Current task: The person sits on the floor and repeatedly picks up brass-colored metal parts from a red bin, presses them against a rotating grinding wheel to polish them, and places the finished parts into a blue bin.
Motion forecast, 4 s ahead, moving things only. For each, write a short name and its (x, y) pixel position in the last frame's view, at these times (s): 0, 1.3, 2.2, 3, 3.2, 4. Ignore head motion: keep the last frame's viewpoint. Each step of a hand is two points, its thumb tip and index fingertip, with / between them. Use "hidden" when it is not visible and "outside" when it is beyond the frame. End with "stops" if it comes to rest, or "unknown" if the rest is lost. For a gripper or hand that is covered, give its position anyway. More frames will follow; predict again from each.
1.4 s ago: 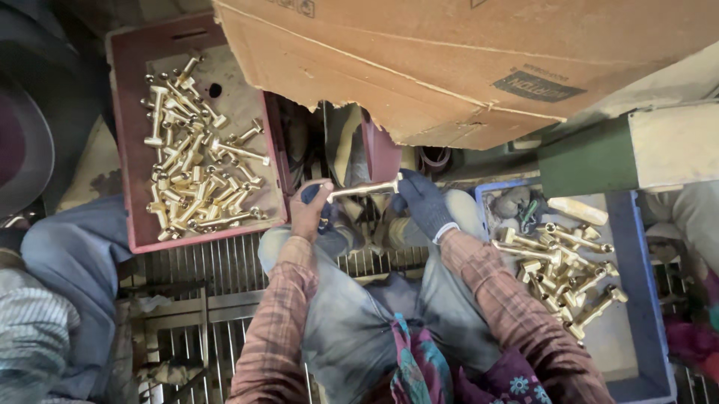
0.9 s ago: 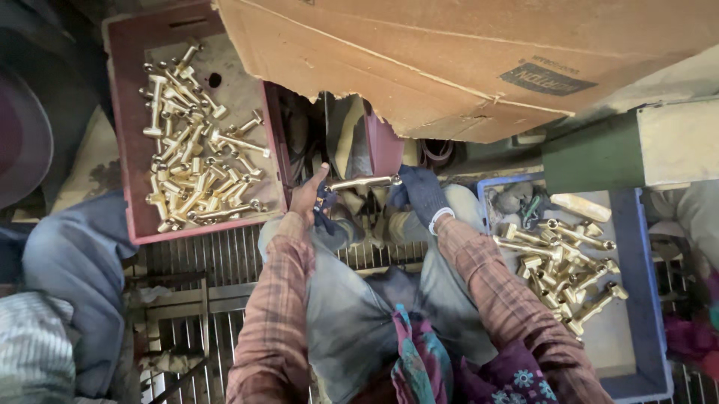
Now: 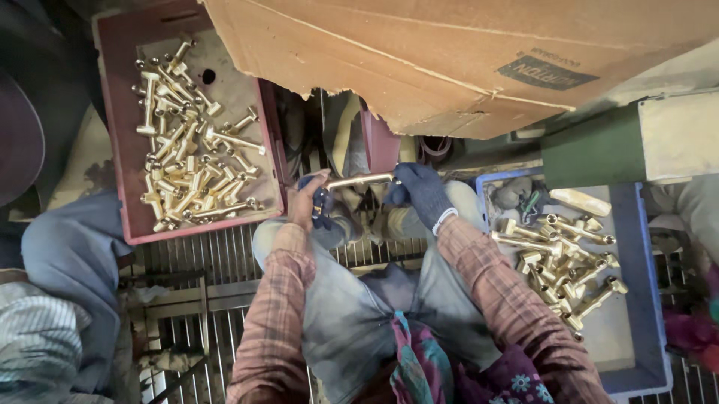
brass T-shaped pipe fitting: (359, 180) (367, 177) (402, 180) (401, 172) (399, 171) (409, 191)
left hand: (324, 175)/(327, 174) (329, 173)/(333, 166) (348, 166)/(357, 173) (351, 164)/(359, 171) (353, 167)/(363, 172) (348, 186)/(354, 189)
right hand: (399, 168)/(392, 179) (405, 167)/(402, 177) (430, 173)/(429, 163) (423, 160)/(422, 162) (418, 159)/(425, 172) (437, 193)/(438, 175)

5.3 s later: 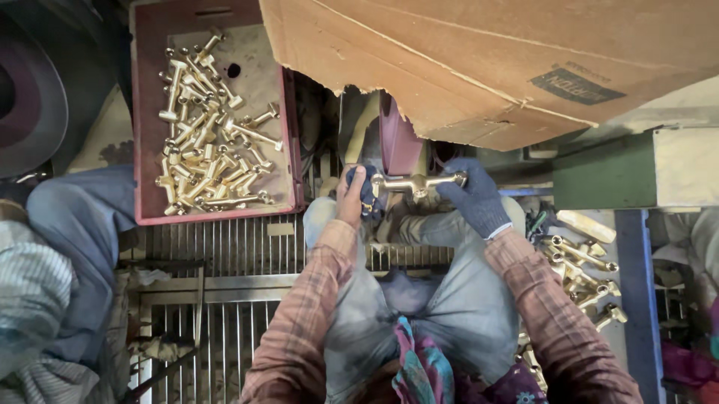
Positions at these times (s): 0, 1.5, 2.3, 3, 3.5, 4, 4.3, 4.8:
brass T-shaped pipe fitting: (418, 183) (387, 175) (376, 170) (381, 179) (379, 172) (387, 178) (382, 166) (343, 169)
left hand: (360, 168)/(365, 170) (352, 180)/(344, 166) (343, 156)/(341, 168) (345, 178)/(335, 167) (341, 161)/(343, 175) (348, 175)/(343, 166) (346, 158)/(346, 154) (317, 148)/(306, 144)
right hand: (443, 187)/(452, 167) (428, 174)/(421, 165) (420, 161)/(414, 174) (425, 182)/(415, 167) (422, 158)/(417, 176) (430, 180)/(428, 159) (424, 165)/(415, 155) (427, 196)/(418, 209)

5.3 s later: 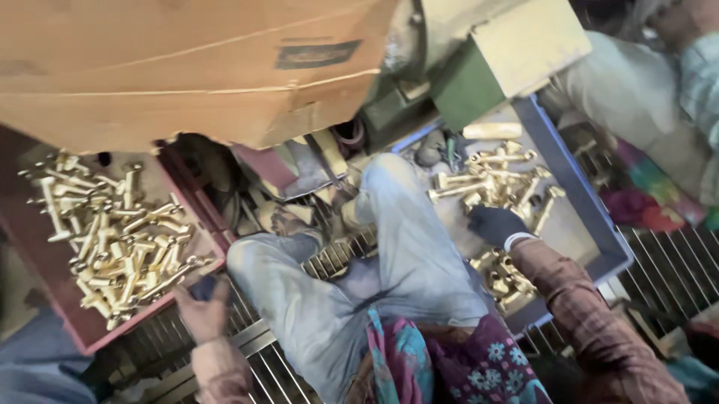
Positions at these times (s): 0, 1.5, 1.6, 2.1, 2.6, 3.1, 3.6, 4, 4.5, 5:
brass T-shaped pipe fitting: hidden (308, 212) (304, 207) (296, 196) (293, 194) (295, 194) (307, 198) (298, 201) (298, 197) (298, 214)
left hand: (226, 280)/(200, 277) (254, 222)/(260, 219) (250, 219)/(256, 215) (250, 208)/(261, 207) (249, 207)/(261, 208) (259, 210)/(271, 209) (262, 220)/(271, 219) (246, 214)/(254, 215) (253, 212)/(271, 214) (266, 243)/(256, 232)
right hand: (468, 223)/(470, 217) (335, 205)/(329, 181) (328, 199)/(323, 177) (308, 185)/(307, 169) (301, 179)/(306, 180) (304, 177)/(311, 186) (324, 183)/(330, 181) (317, 191)/(314, 171) (307, 181)/(320, 191) (327, 196)/(317, 195)

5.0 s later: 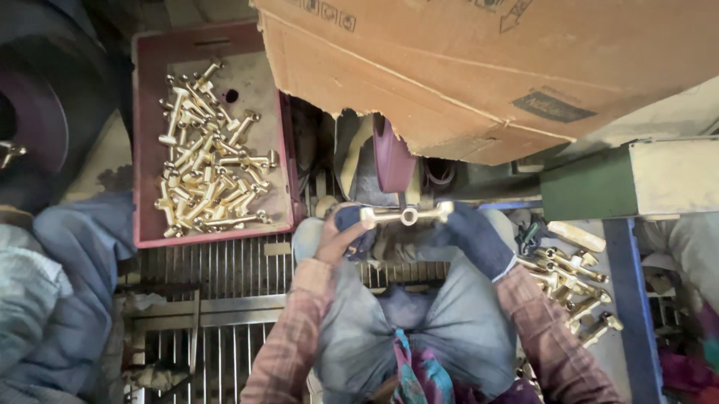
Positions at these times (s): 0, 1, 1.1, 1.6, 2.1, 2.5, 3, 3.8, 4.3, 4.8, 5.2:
brass T-shaped pipe fitting: (409, 214) (373, 201) (373, 199) (371, 200) (370, 199) (365, 199) (374, 211) (369, 192) (397, 221) (410, 206) (407, 202)
left hand: (365, 222)/(359, 208) (330, 185)/(337, 187) (330, 185)/(337, 189) (332, 188)/(336, 189) (329, 196)/(330, 198) (326, 192)/(328, 201) (332, 207)/(331, 200) (332, 186)/(340, 186) (347, 217)/(355, 219) (361, 192)/(366, 195) (358, 189)/(366, 193)
right hand: (450, 214)/(436, 209) (409, 199)/(407, 187) (410, 199)/(407, 187) (410, 196)/(405, 190) (412, 189)/(407, 198) (409, 187)/(402, 202) (421, 216)/(414, 199) (409, 187)/(404, 194) (423, 219)/(425, 212) (435, 205)/(438, 193) (428, 200)/(431, 189)

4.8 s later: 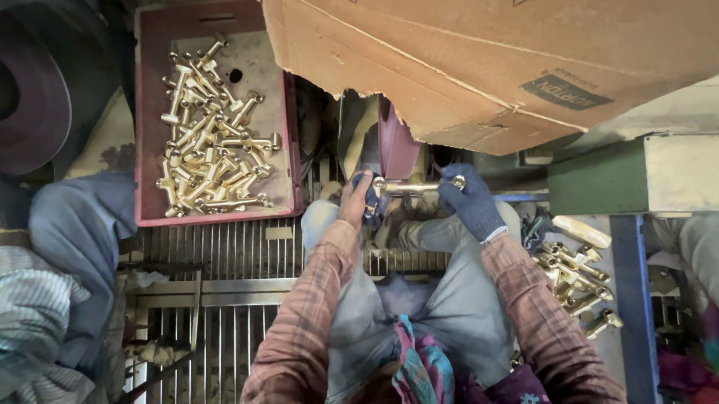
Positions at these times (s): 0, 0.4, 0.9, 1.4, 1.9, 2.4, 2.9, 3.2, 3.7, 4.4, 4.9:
brass T-shaped pipe fitting: (417, 187) (413, 183) (411, 186) (411, 185) (419, 192) (414, 187) (409, 182) (412, 187) (384, 190) (374, 183) (374, 182)
left hand: (367, 172)/(372, 175) (364, 169)/(372, 174) (361, 170)/(367, 171) (366, 179)/(374, 181) (370, 186)/(373, 187) (365, 173)/(370, 179) (363, 173)/(372, 183) (372, 179)/(378, 191) (340, 181)/(340, 178) (330, 164)/(337, 175) (337, 168)/(338, 174)
right hand: (442, 186)/(446, 174) (436, 181)/(439, 170) (435, 175)/(433, 176) (433, 173)/(433, 183) (447, 181)/(445, 185) (439, 189)/(445, 173) (429, 173)/(434, 184) (434, 173)/(441, 191) (425, 193)/(428, 167) (410, 184)/(407, 174) (410, 178)/(405, 173)

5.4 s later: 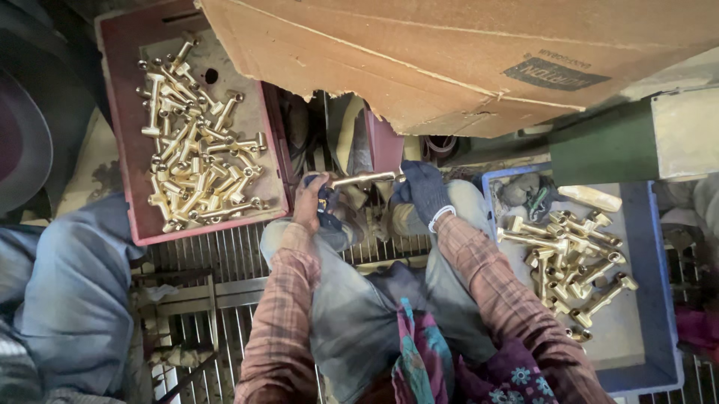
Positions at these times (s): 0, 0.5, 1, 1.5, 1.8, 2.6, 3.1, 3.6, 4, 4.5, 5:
brass T-shaped pipe fitting: (364, 178) (360, 182) (367, 179) (362, 178) (361, 179) (362, 181) (362, 183) (420, 236) (417, 236) (407, 189) (401, 179)
left hand: (325, 175)/(323, 179) (324, 176)/(327, 182) (330, 185)/(325, 173) (322, 167)/(326, 176) (325, 162)/(323, 184) (323, 174)/(327, 166) (321, 178)/(332, 179) (315, 232)/(301, 233) (339, 219)/(332, 205) (351, 179)/(360, 181) (350, 170)/(360, 176)
right hand: (404, 163)/(398, 172) (401, 167)/(393, 179) (414, 179)/(405, 160) (402, 164)/(395, 172) (399, 165)/(390, 175) (402, 172)/(394, 171) (403, 163)/(402, 184) (416, 257)/(407, 224) (426, 255)/(427, 242) (436, 187)/(436, 169) (423, 170)/(424, 163)

